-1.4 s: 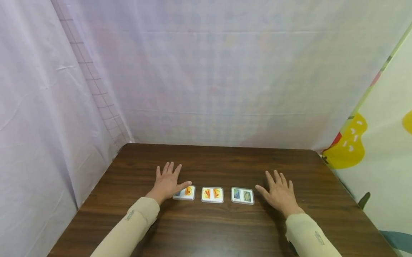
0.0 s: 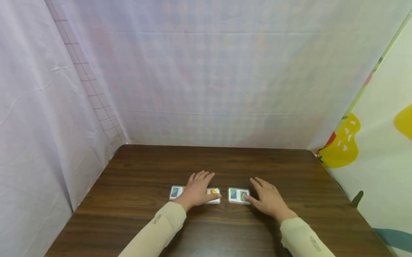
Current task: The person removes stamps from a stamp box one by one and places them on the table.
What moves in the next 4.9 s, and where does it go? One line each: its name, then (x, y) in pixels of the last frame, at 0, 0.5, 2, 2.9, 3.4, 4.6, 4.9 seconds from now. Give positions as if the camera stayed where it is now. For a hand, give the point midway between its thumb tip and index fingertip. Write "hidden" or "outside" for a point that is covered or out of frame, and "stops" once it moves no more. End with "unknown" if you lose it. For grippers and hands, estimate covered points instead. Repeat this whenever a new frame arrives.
left hand: (223, 182) (232, 187) (237, 192) stops
right hand: (253, 185) (249, 188) (247, 192) stops

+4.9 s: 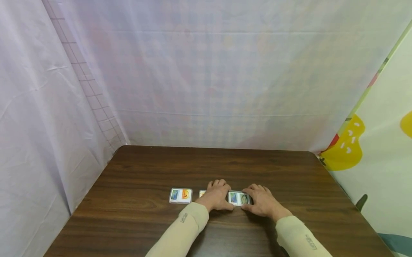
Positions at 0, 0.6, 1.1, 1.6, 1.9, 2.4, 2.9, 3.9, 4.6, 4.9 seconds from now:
clear plastic stamp box lid: (240, 198) (240, 198) (241, 197) (244, 195) (247, 195) (264, 196) (272, 197) (277, 198) stops
right hand: (248, 196) (248, 196) (248, 195) (252, 194) (255, 194) (270, 194) (278, 195) (269, 183) (257, 181) (255, 187)

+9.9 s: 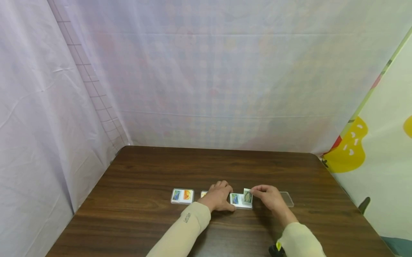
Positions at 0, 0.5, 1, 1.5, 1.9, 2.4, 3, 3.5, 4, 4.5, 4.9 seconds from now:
olive green picture stamp: (248, 196) (247, 199) (247, 204) (247, 210) (247, 213) (248, 216) stops
right hand: (256, 190) (255, 192) (254, 196) (255, 201) (255, 204) (256, 207) (256, 209) (256, 209) (255, 206) (253, 199) (251, 191)

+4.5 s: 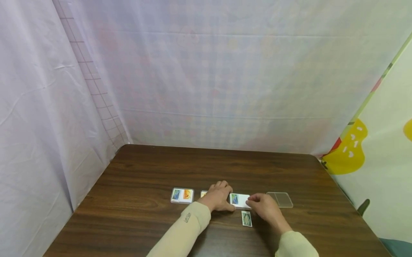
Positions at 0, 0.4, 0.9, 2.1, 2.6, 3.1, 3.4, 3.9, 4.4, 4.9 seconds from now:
right hand: (253, 199) (251, 192) (248, 189) stops

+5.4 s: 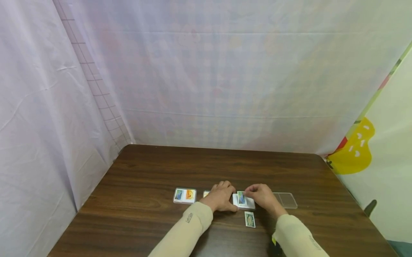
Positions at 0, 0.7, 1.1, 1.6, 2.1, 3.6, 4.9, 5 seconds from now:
blue and green landscape stamp: (241, 198) (241, 197) (242, 195) (243, 201) (241, 211) (239, 221) stops
right hand: (250, 191) (250, 191) (250, 191) (252, 196) (249, 205) (248, 211) (259, 199) (260, 200)

